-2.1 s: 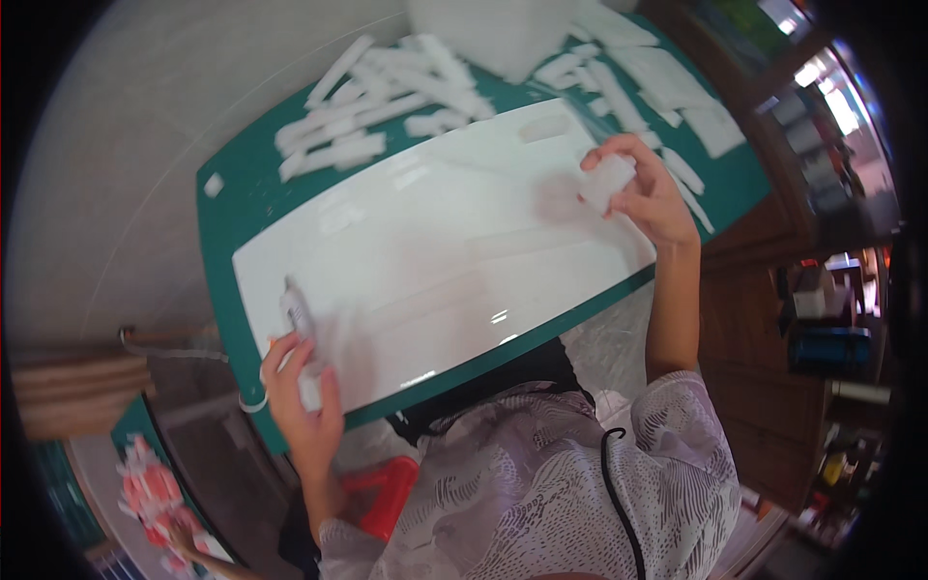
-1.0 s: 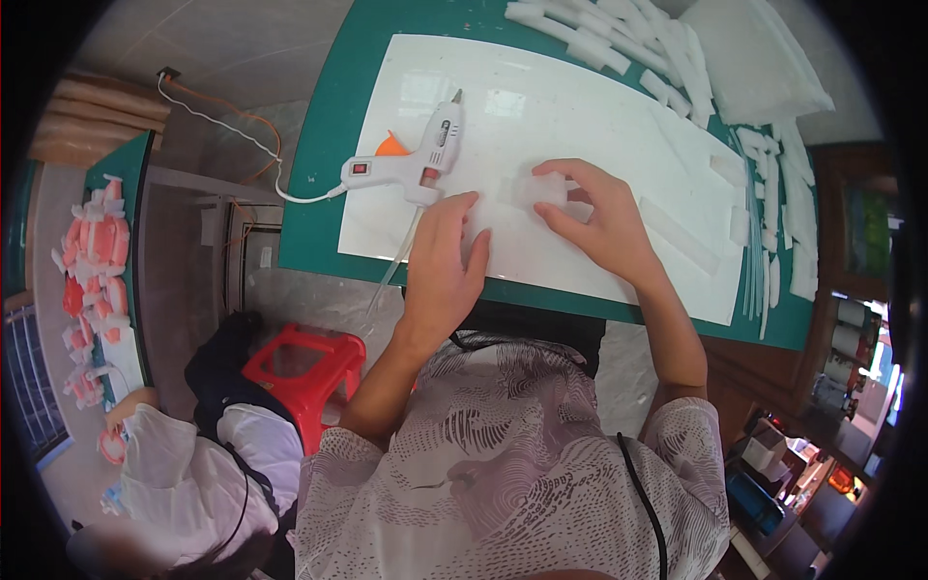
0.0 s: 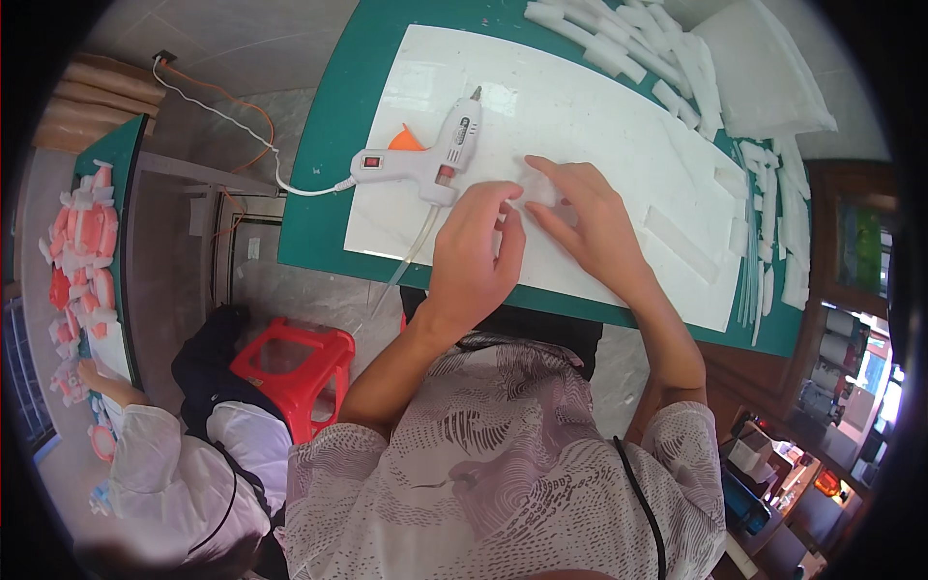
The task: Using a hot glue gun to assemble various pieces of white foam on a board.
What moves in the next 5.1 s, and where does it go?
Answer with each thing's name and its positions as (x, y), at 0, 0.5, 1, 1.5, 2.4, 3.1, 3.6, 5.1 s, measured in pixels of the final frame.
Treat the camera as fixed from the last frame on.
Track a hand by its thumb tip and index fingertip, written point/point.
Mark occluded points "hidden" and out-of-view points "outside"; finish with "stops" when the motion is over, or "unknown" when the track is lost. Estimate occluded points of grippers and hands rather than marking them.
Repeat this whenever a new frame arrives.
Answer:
small white foam block: (539, 188) (508, 192) (512, 187) (507, 186) (606, 115) (605, 120) (622, 152) (631, 205)
long white foam strip: (559, 217) (606, 237) (541, 208) (550, 217) (586, 198) (587, 176) (576, 182) (586, 198)
left hand: (514, 215)/(517, 191) (530, 197)/(521, 178) (518, 192)/(511, 172) (518, 193)/(516, 171) (379, 172)/(399, 146) (584, 258)/(595, 222) (541, 243)/(568, 214) (571, 209)/(595, 190)
right hand: (536, 211)/(535, 165) (526, 217)/(522, 158) (549, 231)/(561, 157) (599, 255)/(599, 220) (642, 163)/(648, 130) (602, 130)/(606, 111) (619, 169)/(606, 139) (627, 228)/(630, 197)

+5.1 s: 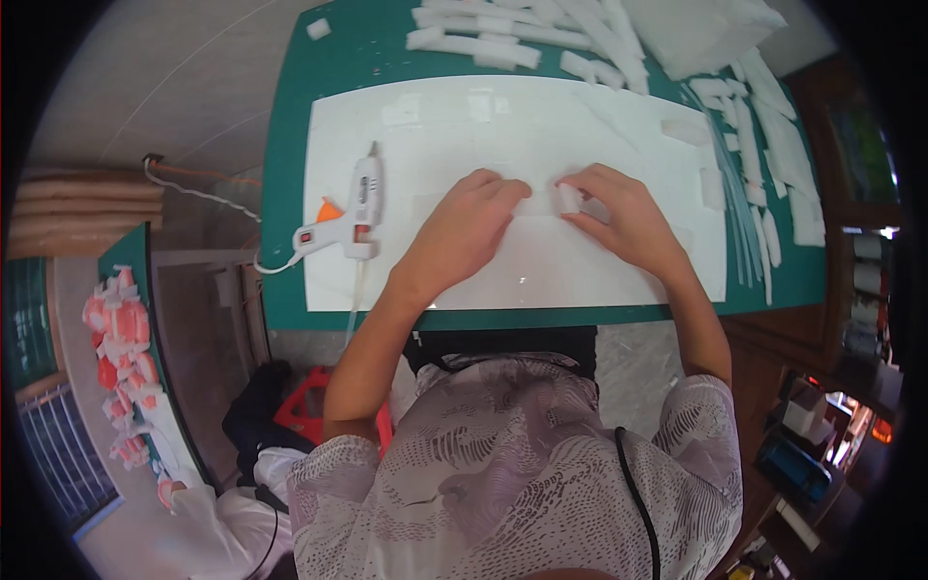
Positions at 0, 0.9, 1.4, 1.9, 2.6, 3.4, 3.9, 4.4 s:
white hot glue gun: (361, 202) (339, 217) (346, 214) (346, 206) (348, 222) (351, 235) (358, 220) (358, 220)
long white foam strip: (522, 204) (494, 203) (491, 199) (492, 199) (493, 200) (488, 201) stops
left hand: (503, 221)/(521, 195) (317, 266)/(324, 229) (342, 250)/(347, 235) (342, 244)/(342, 231) (341, 256)/(339, 244) (333, 266)/(331, 233) (316, 234)/(318, 200) (420, 50)/(427, 24)

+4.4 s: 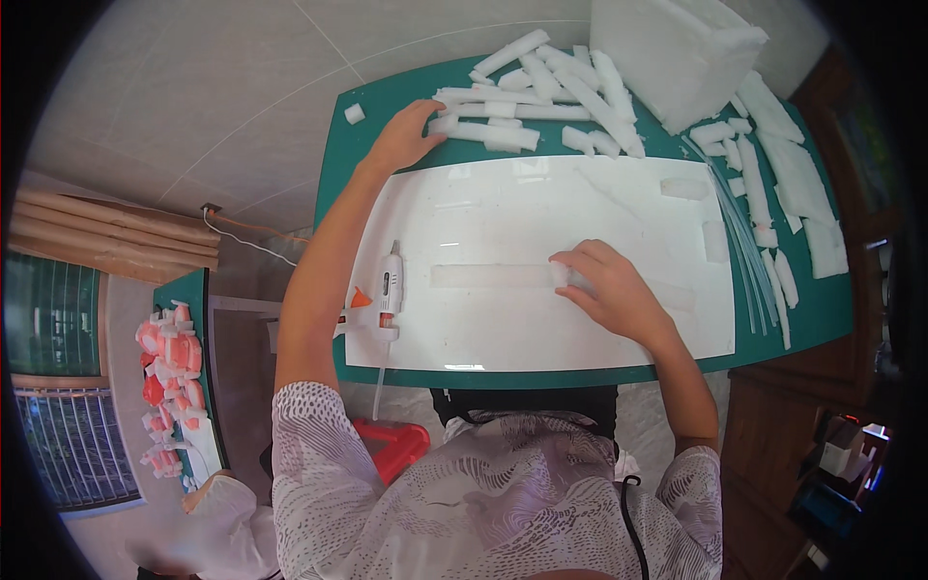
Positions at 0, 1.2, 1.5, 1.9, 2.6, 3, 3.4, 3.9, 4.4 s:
small white foam block: (441, 125) (313, 164) (317, 195) (324, 243) (421, 267) (427, 266) stops
left hand: (438, 134)/(442, 109) (315, 171)/(332, 147) (109, 169)/(107, 133) (311, 241)/(300, 223) (429, 285)/(417, 251) (434, 284)/(422, 251) (434, 287)/(424, 257) (434, 285)/(428, 257) (424, 280)/(426, 255)
right hand: (566, 293)/(560, 263) (570, 286)/(564, 256) (570, 289)/(563, 260) (572, 284)/(566, 256) (572, 286)/(566, 256) (571, 286)/(566, 256) (572, 288)/(566, 259) (573, 288)/(569, 259) (577, 286)/(578, 258)

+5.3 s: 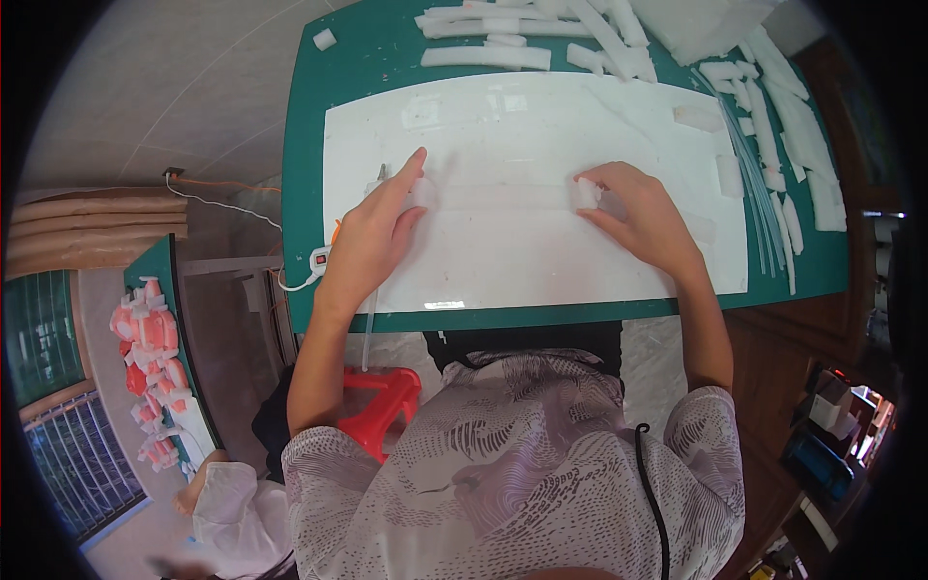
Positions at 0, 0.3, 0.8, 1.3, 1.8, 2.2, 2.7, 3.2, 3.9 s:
small white foam block: (586, 194) (586, 195) (587, 197) (587, 199) (587, 182) (592, 188) (604, 181) (572, 143) (591, 187)
small white foam block: (422, 193) (420, 195) (424, 198) (425, 198) (404, 178) (406, 184) (407, 187) (415, 191) (432, 201)
long white foam strip: (503, 196) (502, 199) (506, 197) (505, 199) (495, 209) (501, 215) (506, 207) (506, 185) (514, 204)
left hand: (420, 215)/(421, 153) (424, 216)/(414, 146) (426, 217)/(425, 158) (425, 216)/(426, 171) (409, 189)/(401, 138) (425, 231)/(405, 149) (430, 226)/(400, 152) (433, 222)/(402, 154) (451, 234)/(456, 177)
right hand: (590, 213)/(589, 181) (587, 215)/(586, 184) (588, 216)/(586, 184) (591, 217)/(588, 185) (591, 196)/(583, 145) (595, 219)/(583, 159) (584, 230)/(599, 135) (590, 223)/(599, 140) (597, 211)/(593, 171)

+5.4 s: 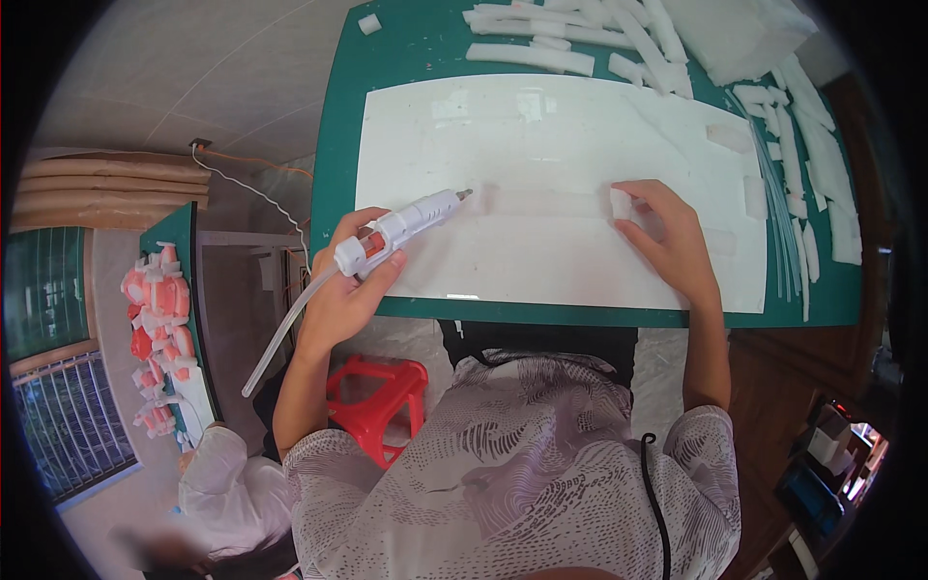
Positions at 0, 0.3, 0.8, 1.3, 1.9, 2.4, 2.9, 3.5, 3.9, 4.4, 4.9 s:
white hot glue gun: (399, 228) (397, 224) (398, 228) (392, 240) (398, 246) (534, 227) (530, 223) (524, 232) (525, 235) (398, 240) (402, 186)
small white foam block: (621, 203) (620, 203) (619, 204) (618, 203) (617, 204) (600, 208) (597, 211) (596, 211) (596, 211) (601, 210) (605, 209)
small white foam block: (477, 199) (475, 198) (476, 201) (475, 200) (468, 197) (447, 196) (443, 200) (441, 202) (444, 199) (451, 200) (451, 202)
long white foam strip: (548, 203) (546, 203) (547, 203) (546, 203) (545, 203) (511, 200) (508, 202) (506, 205) (509, 203) (526, 209) (528, 208)
left hand: (400, 258)/(386, 220) (396, 256)/(381, 222) (396, 259)/(380, 226) (390, 270)/(376, 234) (401, 280)/(393, 225) (520, 260)/(513, 215) (520, 257)/(503, 213) (516, 262)/(498, 230) (513, 266)/(497, 231) (396, 269)/(356, 199) (383, 227)/(362, 168)
right hand: (626, 226)/(622, 189) (625, 225)/(622, 191) (624, 225)/(620, 192) (623, 223)/(620, 193) (619, 225)/(621, 188) (601, 232)/(606, 194) (599, 234)/(603, 197) (599, 234)/(603, 198) (599, 234)/(603, 198) (602, 232)/(606, 198) (604, 232)/(611, 197)

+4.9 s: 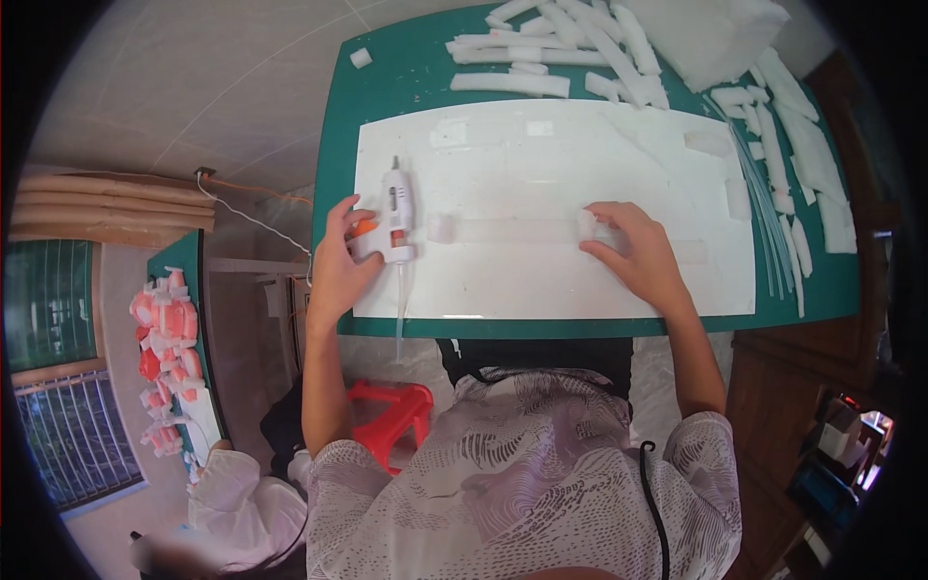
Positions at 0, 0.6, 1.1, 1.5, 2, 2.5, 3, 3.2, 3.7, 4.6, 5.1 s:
small white foam block: (441, 228) (463, 223) (467, 225) (445, 228) (436, 232) (454, 236) (456, 235) (456, 233) (457, 232) hidden hidden
long white foam strip: (513, 229) (529, 225) (533, 226) (517, 231) (512, 231) (524, 234) (526, 236) (526, 234) (527, 233) hidden hidden
long white foam strip: (687, 251) (687, 251) (687, 251) (687, 251) (634, 248) (634, 255) (630, 258) (631, 259) (780, 224) (466, 237) (464, 240)
left hand: (379, 254)/(358, 199) (287, 268)/(284, 257) (283, 288)/(284, 286) (433, 264)/(410, 211) (442, 254)/(425, 195) (460, 256)/(458, 198) (460, 255)/(461, 198) (461, 254)/(462, 197) (466, 255)/(465, 191) (481, 258)/(474, 194) (481, 258)/(482, 202)
right hand: (588, 247)/(593, 213) (601, 244)/(605, 209) (603, 244)/(609, 209) (594, 251)/(595, 208) (650, 269)/(642, 235) (651, 276)/(634, 247) (642, 276)/(620, 250) (650, 279)/(622, 244) (772, 239)/(778, 194) unknown

